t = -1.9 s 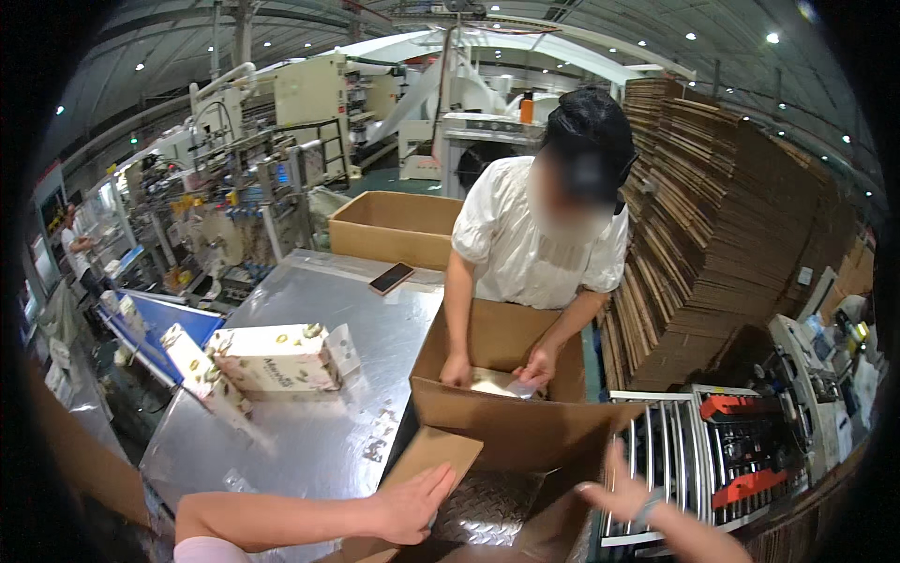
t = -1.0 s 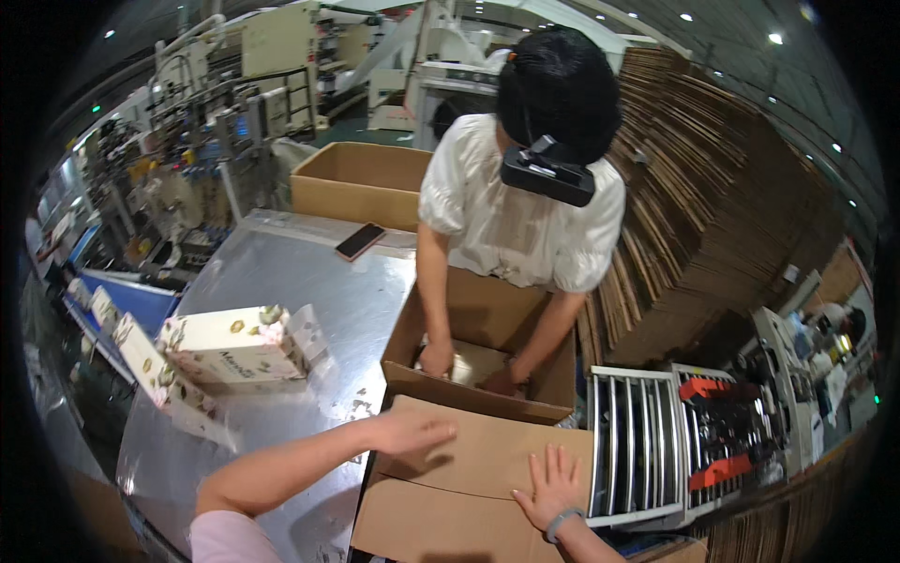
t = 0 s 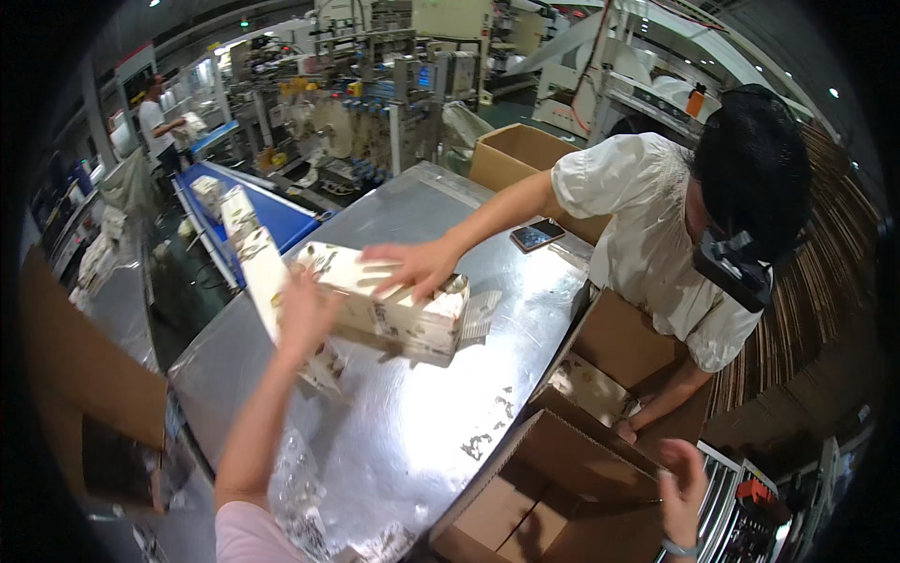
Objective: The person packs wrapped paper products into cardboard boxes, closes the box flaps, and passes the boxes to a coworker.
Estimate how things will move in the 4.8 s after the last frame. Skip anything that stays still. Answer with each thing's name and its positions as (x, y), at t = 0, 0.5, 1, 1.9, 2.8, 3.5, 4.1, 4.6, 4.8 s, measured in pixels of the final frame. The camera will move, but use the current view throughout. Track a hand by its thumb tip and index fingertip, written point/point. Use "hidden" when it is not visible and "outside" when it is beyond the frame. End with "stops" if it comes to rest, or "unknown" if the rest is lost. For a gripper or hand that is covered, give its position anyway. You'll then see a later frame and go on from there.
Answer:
brown cardboard box: (562, 500) (562, 500) (562, 500) (562, 500) (562, 500) (553, 522) stops
floral tissue pack: (382, 298) (402, 290) (447, 318) (648, 360) outside (504, 544) stops
floral tissue pack: (281, 303) (302, 317) (396, 345) (454, 337) (601, 551) (533, 514) (515, 511) stops
floral tissue pack: (240, 214) (240, 214) (240, 214) (286, 298) (572, 489) (535, 479) stops
left hand: (337, 301)/(310, 272) (294, 326)/(263, 295) (351, 305)/(334, 262) (272, 392)/(315, 353) (607, 495)/(594, 468) (557, 547)/(584, 535) (587, 525)/(596, 507) (304, 425)/(290, 416) (285, 433)/(278, 425)
right hand: (658, 480)/(669, 447) (475, 311)/(491, 264) (455, 412)/(498, 358) (535, 501)/(525, 441) outside/(626, 562) outside/(645, 544) (645, 554)/(682, 523) (538, 544)/(545, 517) (529, 543)/(537, 516)

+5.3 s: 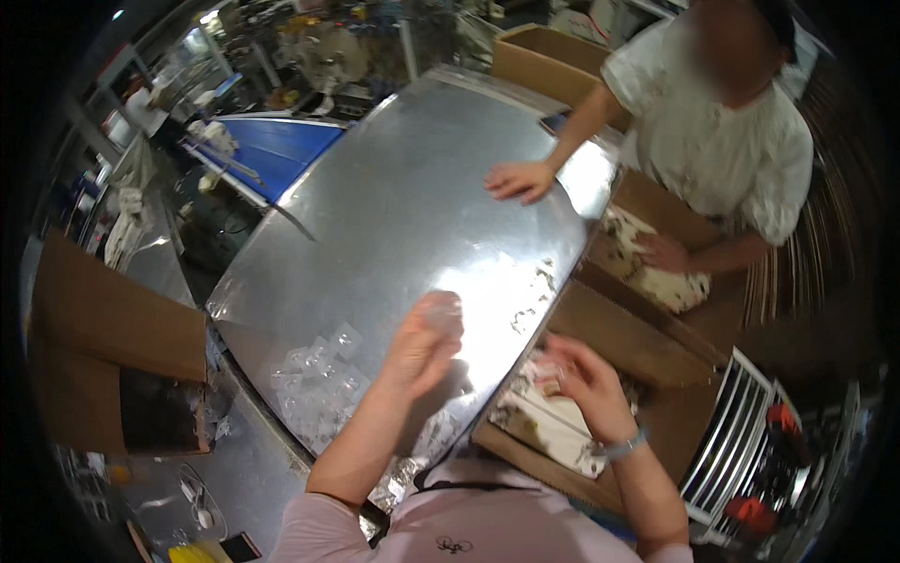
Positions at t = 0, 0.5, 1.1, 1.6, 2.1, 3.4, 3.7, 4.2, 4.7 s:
small clear plastic hook: (443, 312) (581, 381) hidden hidden hidden hidden hidden hidden hidden
small clear plastic hook: (443, 312) (548, 401) (550, 404) (568, 395) hidden hidden hidden hidden hidden
left hand: (444, 326)/(444, 302) (536, 397)/(546, 392) (540, 406)/(544, 399) (536, 427)/(544, 396) (708, 544)/(684, 550) unknown
right hand: (561, 380)/(552, 356) (594, 375)/(592, 375) (597, 397)/(603, 395) (576, 390)/(573, 394) (583, 379)/(588, 370) (597, 401)/(611, 380) (621, 407)/(632, 387) (624, 399)/(630, 382) (625, 390)/(635, 374)

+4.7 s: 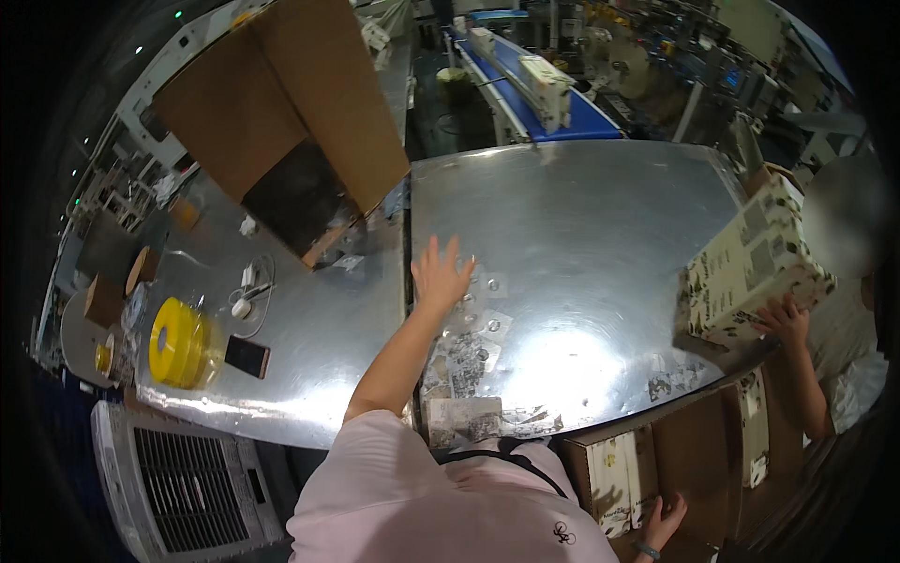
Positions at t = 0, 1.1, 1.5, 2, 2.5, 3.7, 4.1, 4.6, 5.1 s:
brown cardboard box: (647, 479) (652, 481) (663, 500) (633, 481) (639, 486) (676, 477) stops
floral tissue pack: (546, 91) (546, 91) (640, 182) (690, 294) (668, 543) (631, 469) stops
floral tissue pack: (482, 42) (482, 42) (482, 42) (482, 42) (482, 42) (700, 345) (696, 305) (695, 302) (790, 494)
floral tissue pack: hidden (528, 38) (528, 38) (528, 38) (528, 38) (528, 38) (582, 119) (652, 270) (789, 348)
left hand: (465, 263)/(445, 239) (498, 263)/(487, 221) (634, 181)/(623, 168) (655, 283)/(691, 239) (607, 510)/(655, 511) (665, 373)/(676, 349) (625, 137)/(612, 110) (635, 271)/(644, 250) (707, 374)/(714, 344)
right hand: (662, 499)/(676, 494) (637, 508)/(650, 506) outside (631, 562)/(651, 553) outside/(664, 555) (671, 377)/(700, 368) (675, 342)/(696, 333) (674, 325)/(680, 324) (698, 493)/(711, 466)

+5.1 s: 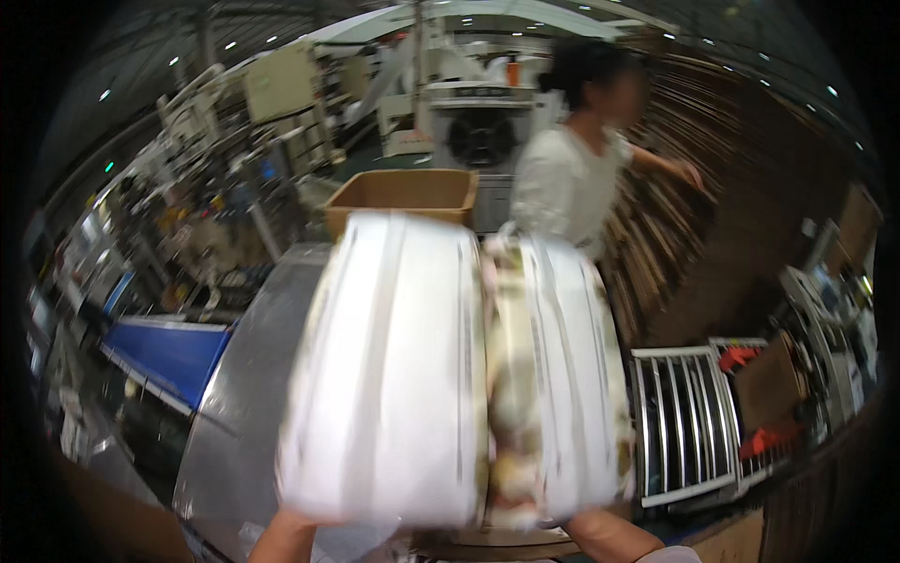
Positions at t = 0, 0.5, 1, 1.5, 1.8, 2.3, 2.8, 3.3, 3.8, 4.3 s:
brown cardboard box: (492, 542) (492, 542) (492, 542) (547, 472) (524, 480) (520, 476) (538, 470) (720, 406) (749, 390) (766, 380)
floral tissue pack: (555, 380) (534, 497) (533, 511) (524, 522) (524, 522) hidden hidden hidden hidden hidden
floral tissue pack: (387, 369) (535, 445) (531, 457) (527, 484) (527, 484) hidden hidden hidden hidden hidden
left hand: (358, 473)/(364, 428) (557, 436)/(549, 419) (540, 489)/(574, 460) (480, 460)/(468, 440) (491, 516)/(477, 479) (488, 486)/(488, 467) (460, 475)/(450, 460) (676, 431)/(652, 421) (715, 432)/(705, 441) (500, 550)/(492, 555)
right hand: (476, 503)/(466, 474) (510, 504)/(498, 510) (500, 482)/(491, 483) (636, 485)/(645, 462) outside/(557, 522) (610, 467)/(609, 463) (607, 454)/(603, 465) (748, 363)/(753, 361) (765, 369)/(772, 358) outside

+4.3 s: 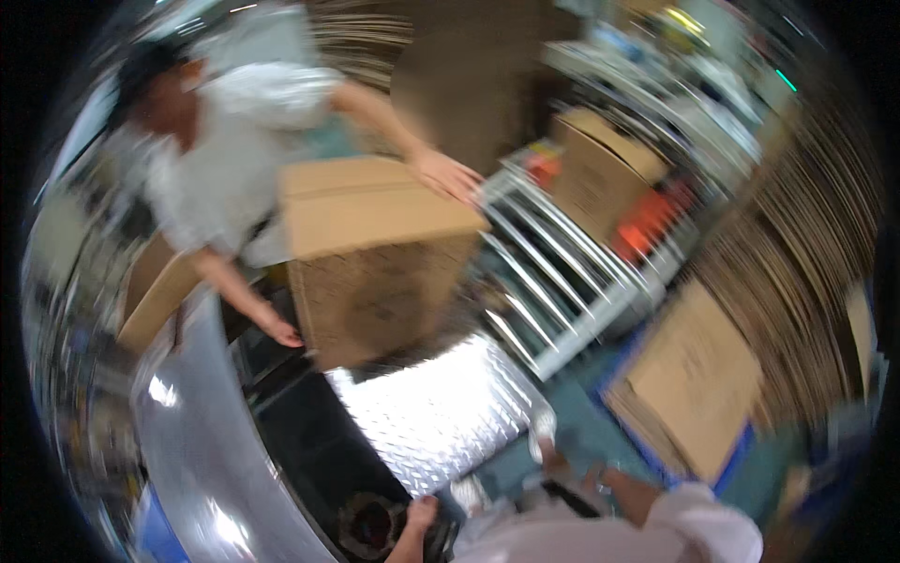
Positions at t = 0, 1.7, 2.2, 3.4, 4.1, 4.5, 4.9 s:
brown cardboard box: (689, 380) (662, 335) (361, 475) (329, 449) (429, 387) (366, 428) (371, 427)
left hand: (434, 499)/(434, 505) (472, 505)/(457, 487) (246, 479)/(210, 488) (255, 441)/(250, 410) (352, 460)/(337, 466) (398, 451)/(380, 413) (299, 498)/(270, 475)
right hand: (577, 467)/(581, 461) (788, 379)/(779, 372) (462, 528)/(431, 497) (418, 557)/(380, 507) (501, 300)/(493, 278) (497, 341)/(490, 310) (412, 388)/(404, 349)

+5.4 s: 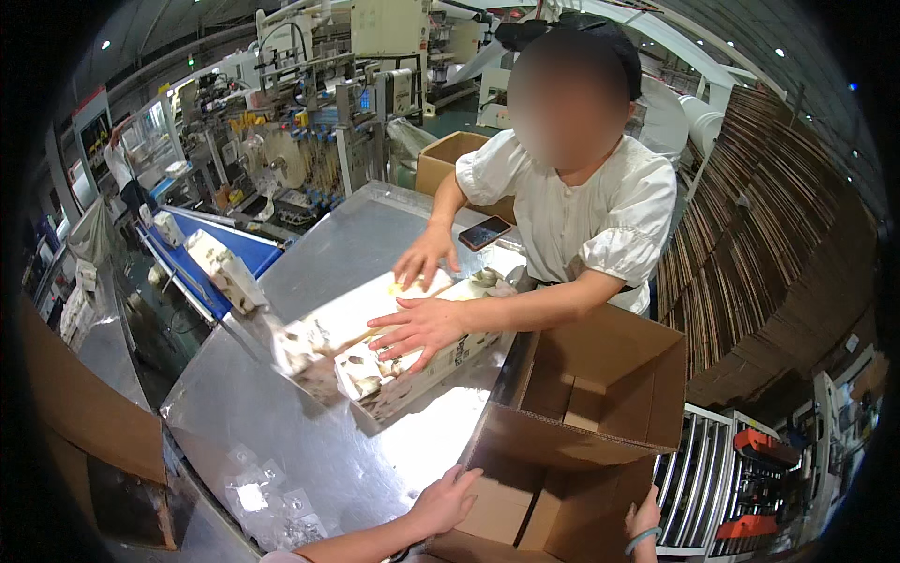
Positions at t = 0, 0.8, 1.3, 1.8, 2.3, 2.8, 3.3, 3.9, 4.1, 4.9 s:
brown cardboard box: (548, 493) (555, 485) (549, 491) (556, 494) (549, 485) (551, 484) (542, 485) (537, 490) (540, 487) (560, 474)
floral tissue pack: (167, 228) (167, 228) (167, 228) (167, 228) (282, 286) (297, 326) (316, 401) (590, 508) (514, 533) (484, 518)
floral tissue pack: hidden hidden (157, 220) (157, 220) (157, 220) (157, 220) (157, 220) (157, 220) (157, 220) (281, 297)
left hand: (473, 499)/(478, 470) (482, 499)/(484, 474) (481, 496)/(483, 472) (481, 499)/(481, 470) (297, 292)/(274, 258) (305, 327)/(292, 321) (313, 399)/(286, 341) (503, 537)/(543, 495) (507, 547)/(540, 535) (286, 296)/(267, 275)
right hand: (634, 506)/(650, 484) (636, 504)/(653, 480) (635, 503)/(653, 478) (631, 504)/(647, 481) (635, 504)/(652, 482) (635, 506)/(651, 484) (625, 506)/(647, 476) (622, 485)/(636, 461) (619, 494)/(635, 469) (647, 487)/(676, 459)

